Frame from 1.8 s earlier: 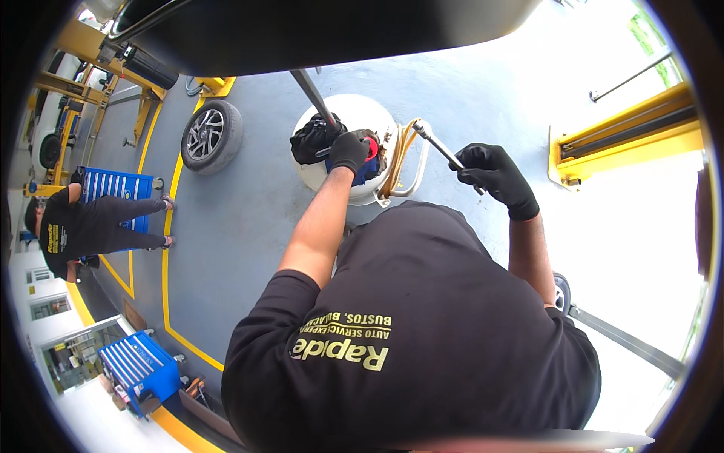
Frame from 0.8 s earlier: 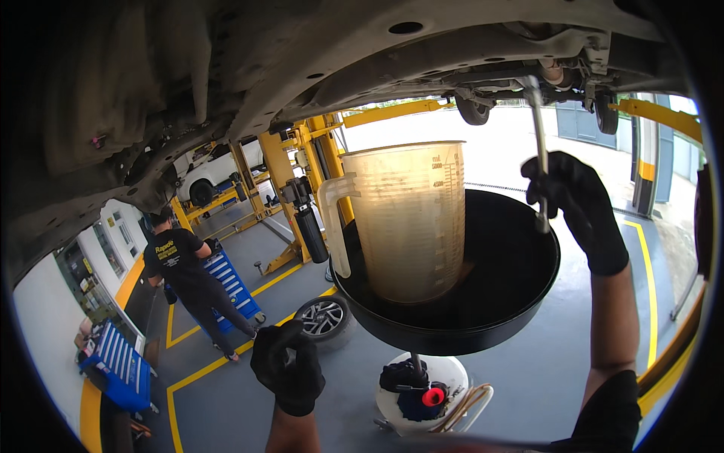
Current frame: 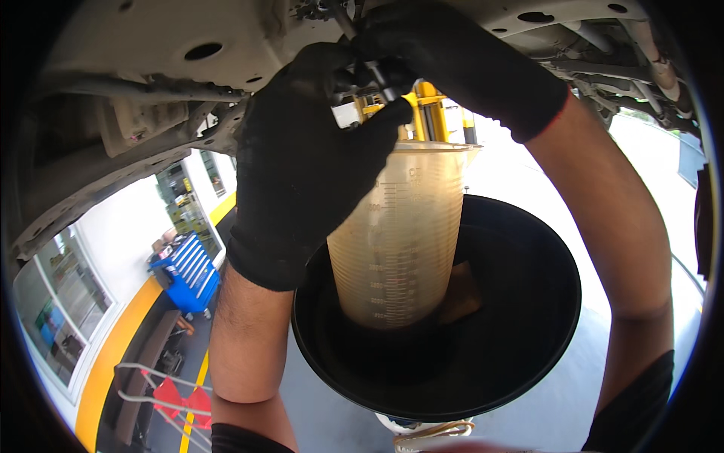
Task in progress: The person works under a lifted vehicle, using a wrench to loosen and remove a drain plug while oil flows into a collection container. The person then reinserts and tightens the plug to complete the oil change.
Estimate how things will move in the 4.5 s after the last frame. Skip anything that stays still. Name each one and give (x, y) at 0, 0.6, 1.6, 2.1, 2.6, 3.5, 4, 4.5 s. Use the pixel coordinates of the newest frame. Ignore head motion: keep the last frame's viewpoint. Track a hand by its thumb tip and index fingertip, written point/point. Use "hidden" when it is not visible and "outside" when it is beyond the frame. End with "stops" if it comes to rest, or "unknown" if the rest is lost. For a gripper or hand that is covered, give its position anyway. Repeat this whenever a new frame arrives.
silver double-ended socket wrench: (362, 50) (326, 34) (322, 32) (326, 31) (322, 35) stops
left hand: (393, 113)/(354, 69) (374, 89)/(337, 72) (354, 78)/(349, 76) (357, 85)/(349, 65) (351, 90)/(342, 75) (351, 86)/(348, 71) (352, 92)/(339, 75) (352, 80)/(346, 75)
right hand: (387, 54)/(358, 46) (324, 58)/(319, 61) (326, 57)/(326, 53) (324, 50)/(324, 46) (331, 63)/(312, 61) (332, 53)/(317, 51) (312, 56)/(313, 53) (317, 61)/(303, 57)

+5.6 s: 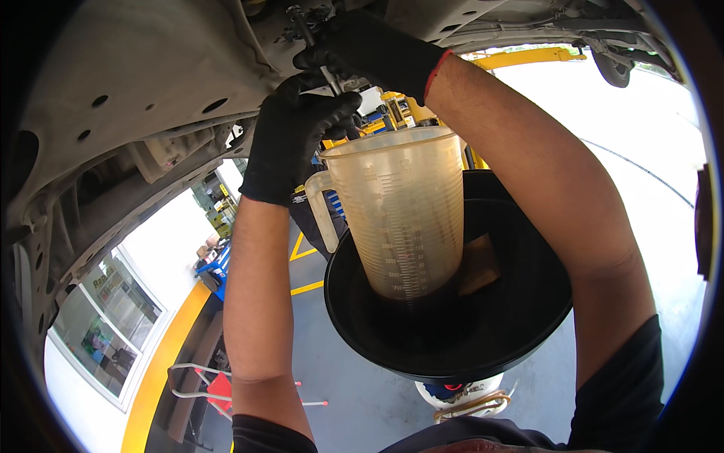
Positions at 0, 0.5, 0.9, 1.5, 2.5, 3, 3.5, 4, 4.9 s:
silver double-ended socket wrench: (317, 57) (311, 57) (311, 57) (350, 45) (568, 263) (600, 336) (590, 356) (622, 224) (341, 44)
left hand: (347, 99)/(334, 86) (341, 103)/(336, 89) (343, 103)/(339, 89) (333, 101)/(319, 88) (258, 266)/(248, 238) (451, 375)/(444, 380) (443, 369)/(439, 370) (382, 392)/(380, 389) (376, 70)/(336, 77)
right hand: (313, 60)/(313, 60) (305, 68)/(309, 72) (312, 69)/(306, 69) (360, 55)/(364, 56) (512, 298)/(498, 270) (594, 347)/(593, 336) (588, 361)/(588, 366) (624, 230)/(610, 230) (339, 58)/(322, 56)

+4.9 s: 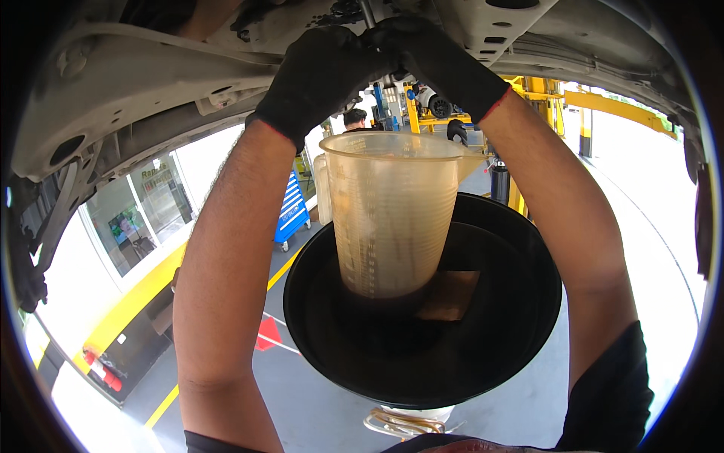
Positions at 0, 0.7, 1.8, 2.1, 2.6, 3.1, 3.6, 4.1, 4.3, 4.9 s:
silver double-ended socket wrench: (376, 34) (366, 44) (364, 60) (387, 48) (393, 47) (386, 50) (383, 41) (391, 47) (390, 45) (383, 46)
left hand: (399, 69)/(365, 66) (389, 75)/(382, 73) (378, 80)/(376, 73) (403, 83)/(391, 85) (414, 69)/(406, 75) (410, 69)/(409, 69) (397, 68)/(397, 70) (411, 64)/(410, 67) (410, 66)/(409, 66) (395, 68)/(399, 68)
right hand: (374, 47)/(359, 42) (365, 34)/(365, 31) (360, 39)/(362, 48) (376, 36)/(377, 45) (373, 31)/(382, 39) (373, 30)/(386, 38) (368, 26)/(381, 36) (376, 26)/(379, 20) (379, 29)/(382, 29) (369, 23)/(377, 22)

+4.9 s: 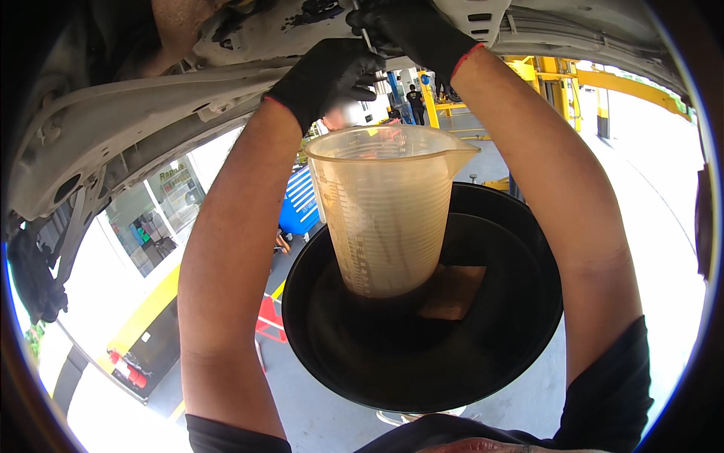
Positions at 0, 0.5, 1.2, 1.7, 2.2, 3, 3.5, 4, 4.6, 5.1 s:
silver double-ended socket wrench: (366, 40) (379, 44) (378, 42) (379, 42) (376, 41) (394, 48) hidden hidden (569, 353) (572, 346)
left hand: (379, 61)/(385, 61) (374, 29)/(374, 34) (398, 62)/(400, 63) (390, 66)/(390, 63) (376, 65)/(380, 54) (342, 7)/(348, 6) (291, 46)/(321, 40) (323, 354)/(322, 343) (416, 376)/(414, 377) (423, 366)/(422, 367)
right hand: (349, 18)/(360, 15) (351, 18)/outside (361, 13)/(374, 17) (357, 14)/(371, 27) (358, 5)/outside (353, 25)/outside unknown

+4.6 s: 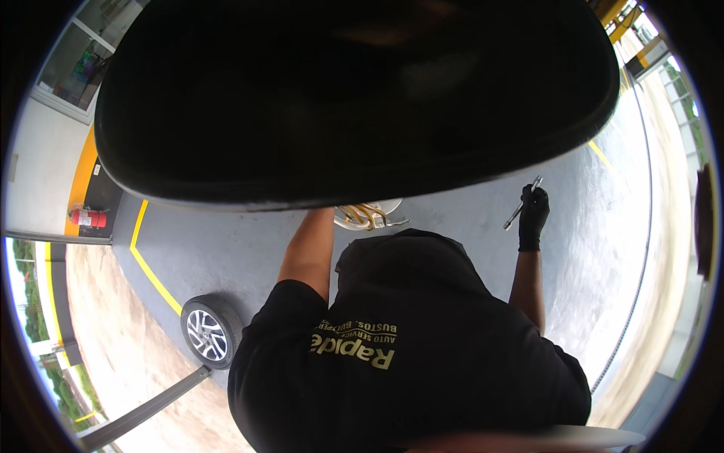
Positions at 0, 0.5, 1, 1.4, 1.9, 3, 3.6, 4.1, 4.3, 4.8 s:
silver double-ended socket wrench: (523, 204) (529, 197) (607, 63) hidden hidden hidden hidden hidden hidden hidden
left hand: (339, 154)/(338, 155) (350, 143)/(349, 144) (233, 243)/(225, 237) unknown
right hand: (526, 187)/(528, 194) (532, 181)/(532, 183) (601, 55)/(602, 43) unknown

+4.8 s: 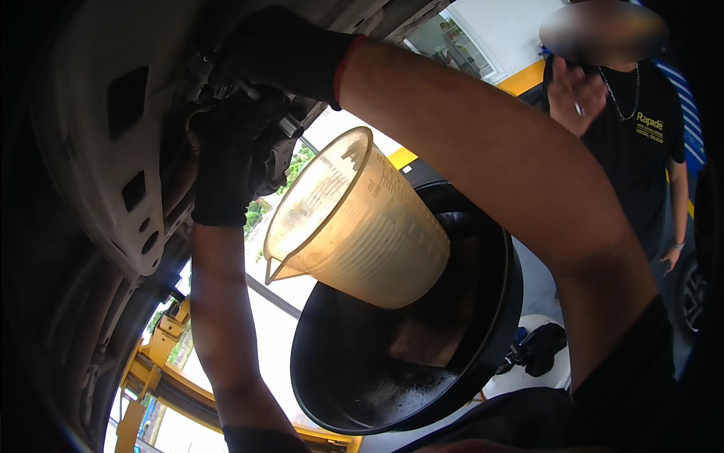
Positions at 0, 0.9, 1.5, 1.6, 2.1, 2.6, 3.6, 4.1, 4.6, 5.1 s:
silver double-ended socket wrench: (247, 91) (246, 96) (253, 87) (250, 95) (247, 102) (259, 80) (260, 86) (253, 96) (257, 98) (260, 68)
left hand: (263, 116)/(274, 100) (255, 117)/(262, 100) (277, 125)/(279, 106) (270, 131)/(269, 107) (246, 125)/(247, 108) (260, 113)/(266, 90) (265, 106)/(282, 95) (267, 116)/(279, 101) (264, 118)/(283, 105) (205, 140)/(204, 118)
right hand: (225, 79)/(233, 78) (222, 82)/(223, 82) (240, 81)/(238, 79) (238, 80)/(235, 77) (221, 84)/(229, 76) (232, 75)/(234, 64) (243, 68)/(249, 63) (233, 81)/(240, 71) (230, 90)/(242, 74) (245, 81)/(263, 66)

